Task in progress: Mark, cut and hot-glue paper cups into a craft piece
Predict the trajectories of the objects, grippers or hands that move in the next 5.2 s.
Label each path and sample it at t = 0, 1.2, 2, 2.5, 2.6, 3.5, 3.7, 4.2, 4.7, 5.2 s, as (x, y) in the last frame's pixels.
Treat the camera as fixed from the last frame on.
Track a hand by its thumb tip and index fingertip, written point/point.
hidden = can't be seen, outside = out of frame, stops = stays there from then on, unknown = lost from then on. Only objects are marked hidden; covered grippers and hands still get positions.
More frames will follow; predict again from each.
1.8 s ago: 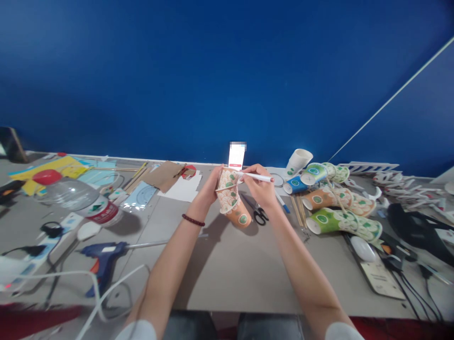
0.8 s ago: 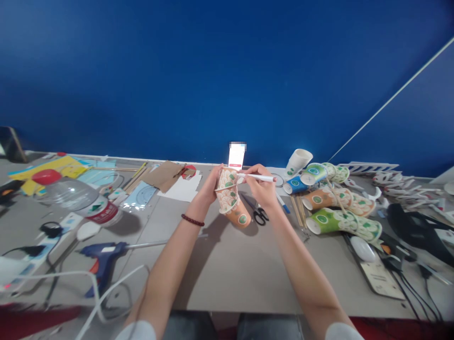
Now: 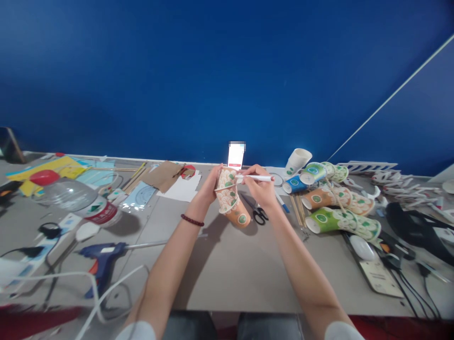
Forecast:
orange leaf-patterned paper cup craft piece: (230, 199) (231, 200) (228, 204) (215, 197) (211, 200) (230, 206) (224, 198) (221, 200) stops
white marker with red end: (256, 177) (262, 171) (257, 174) (257, 178) (256, 178) (253, 179) (252, 179) (248, 183) (259, 174) (252, 176)
left hand: (226, 164)/(234, 172) (226, 165)/(238, 171) (236, 174)/(238, 175) (220, 171)/(217, 170) (222, 173)/(219, 175) (220, 178)/(220, 177) (214, 188)/(211, 184) (205, 194)/(207, 190) (223, 174)/(221, 167) (228, 174)/(225, 165)
right hand: (246, 179)/(245, 179) (251, 164)/(248, 163) (242, 174)/(243, 169) (251, 178)/(249, 177) (249, 180)/(247, 178) (242, 183)/(241, 180) (242, 183)/(241, 180) (238, 184)/(238, 183) (247, 170)/(247, 170) (241, 174)/(242, 175)

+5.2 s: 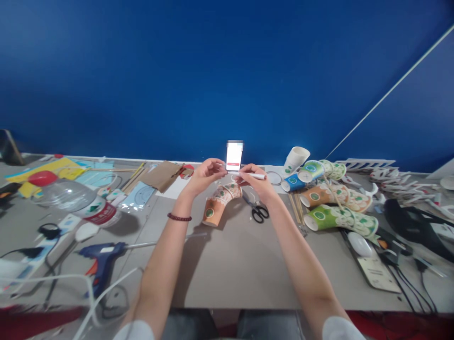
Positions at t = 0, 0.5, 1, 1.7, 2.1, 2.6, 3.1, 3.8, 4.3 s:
white marker with red end: (250, 175) (250, 176) (240, 172) hidden hidden hidden hidden (265, 180) (260, 186)
left hand: (226, 173)/(224, 164) (231, 170)/(235, 170) (234, 167)/(234, 163) (178, 229)/(168, 220) (145, 267)/(124, 262) (142, 274)/(110, 269) (139, 274)/(99, 270) (221, 237)/(219, 223) (240, 192)/(238, 179)
right hand: (239, 173)/(241, 174) (235, 175)/(237, 176) (236, 172)/(238, 175) (243, 164)/(246, 175) (243, 166)/(246, 176) (248, 163)/(251, 172) (255, 159)/(257, 169) (253, 176)/(252, 174) (249, 185)/(244, 183)

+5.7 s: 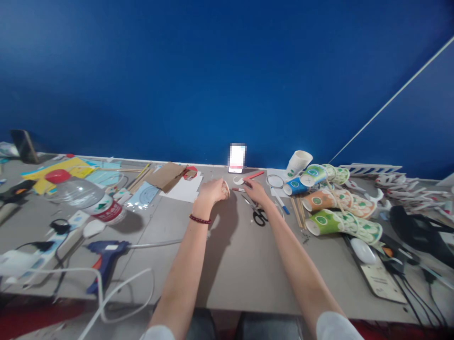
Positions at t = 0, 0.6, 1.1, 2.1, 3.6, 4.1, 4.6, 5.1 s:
black-handled scissors: (257, 213) (257, 213) (257, 213) (257, 213) (258, 212) (258, 204) (244, 204) (246, 204)
left hand: (224, 197)/(223, 189) (230, 188)/(227, 184) (237, 178)/(241, 174) (235, 174)/(239, 171) (232, 176)/(236, 174) (230, 173)/(231, 171) (231, 172)/(230, 168) (237, 180)/(239, 176)
right hand: (245, 187)/(242, 180) (245, 183)/(241, 179) (248, 173)/(244, 172) (245, 180)/(244, 182) (262, 217)/(261, 217) (258, 208)/(258, 207) (236, 208)/(242, 204) (239, 207)/(243, 208)

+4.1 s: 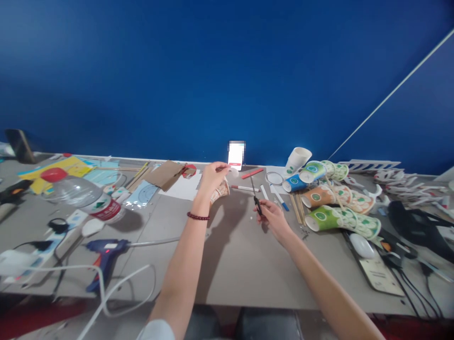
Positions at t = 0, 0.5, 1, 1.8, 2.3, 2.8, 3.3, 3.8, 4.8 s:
black-handled scissors: (257, 201) (243, 201) stops
small white paper disc: (234, 172) (237, 171) (245, 180) (247, 182) (248, 186) stops
left hand: (228, 170)/(230, 168) (229, 169)/(229, 165) (236, 177)/(238, 173) (242, 179)/(241, 178) (240, 185)/(242, 184) stops
right hand: (257, 204)/(257, 204) (235, 205)/(241, 202) (238, 204)/(243, 205) stops

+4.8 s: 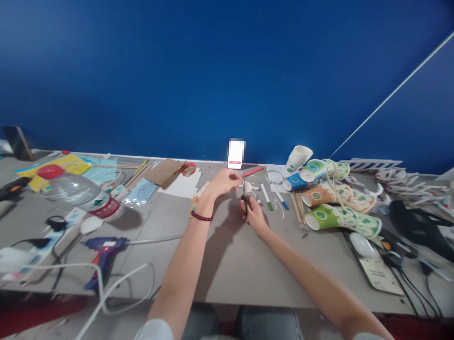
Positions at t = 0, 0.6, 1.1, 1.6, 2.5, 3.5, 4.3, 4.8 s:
black-handled scissors: (245, 200) (246, 200) (257, 193) (262, 189) (259, 192) stops
small white paper disc: (246, 186) (242, 175) (242, 186) (248, 187) hidden (245, 181) (248, 186) (248, 184)
left hand: (241, 183)/(241, 184) (236, 174)/(236, 174) (242, 182)/(243, 183) (253, 187)/(254, 178) (246, 191)/(250, 184) (247, 182)/(252, 181) (243, 182)/(248, 178) (245, 183)/(252, 179)
right hand: (239, 200)/(241, 203) (239, 200)/(241, 203) (252, 194)/(254, 199) (257, 191)/(259, 197) (253, 192)/(257, 198) (252, 193)/(254, 198) stops

